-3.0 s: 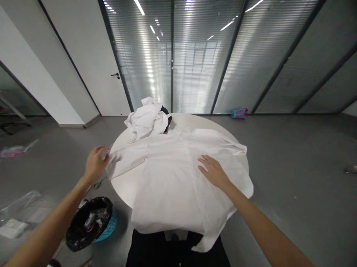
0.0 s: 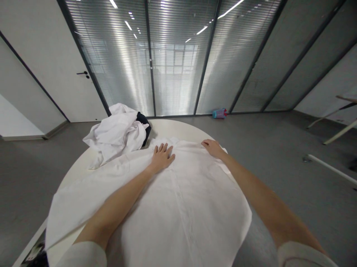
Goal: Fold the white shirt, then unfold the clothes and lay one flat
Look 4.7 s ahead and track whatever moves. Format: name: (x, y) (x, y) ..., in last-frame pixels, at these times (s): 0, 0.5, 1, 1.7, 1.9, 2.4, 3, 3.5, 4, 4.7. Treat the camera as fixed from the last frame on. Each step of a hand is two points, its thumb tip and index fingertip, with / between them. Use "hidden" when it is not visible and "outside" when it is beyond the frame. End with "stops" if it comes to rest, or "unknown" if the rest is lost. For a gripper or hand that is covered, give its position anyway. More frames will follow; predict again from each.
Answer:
white shirt: (176, 200) (172, 198) (164, 201) stops
white button-up shirt: (114, 136) (114, 136) (114, 136) (114, 136) (121, 134) (112, 126) (153, 166) (150, 162) (153, 174) (160, 175)
left hand: (174, 155)/(172, 147) (173, 154)/(168, 145) (168, 159)/(161, 149) (149, 144)/(150, 139) (122, 130)/(114, 121) (81, 95)/(89, 107) (141, 190)/(151, 181) (121, 173)/(123, 164) (60, 241)/(81, 220) (130, 220)/(142, 210)
right hand: (203, 142)/(202, 144) (178, 143)/(177, 139) (172, 146)/(174, 141) (171, 154)/(175, 146) (171, 154)/(175, 146) (171, 154)/(175, 146) (173, 142)/(166, 151) (173, 143)/(170, 145) unknown

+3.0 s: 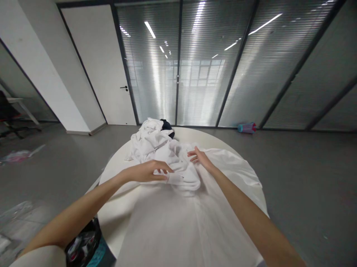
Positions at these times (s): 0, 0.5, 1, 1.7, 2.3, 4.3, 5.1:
white button-up shirt: (176, 165) (172, 162) (174, 172) (180, 176) (178, 177) hidden (181, 206)
left hand: (168, 178)/(175, 174) (149, 166)/(151, 160) (115, 198)/(125, 190) (154, 204)/(164, 199) (145, 195)/(147, 182) unknown
right hand: (194, 147)/(187, 155) (195, 147)/(193, 149) unknown

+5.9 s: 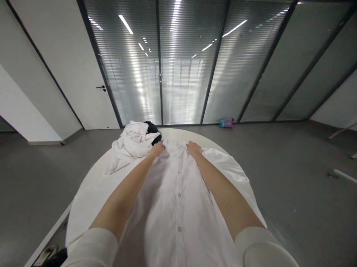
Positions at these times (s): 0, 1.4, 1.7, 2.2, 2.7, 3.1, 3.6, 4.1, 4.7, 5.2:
white button-up shirt: (176, 200) (172, 233) (174, 239) (175, 244) (176, 241) (177, 246) (191, 263) (188, 250) (187, 247) (189, 250)
left hand: (165, 147)/(162, 146) outside outside outside outside outside outside outside outside unknown

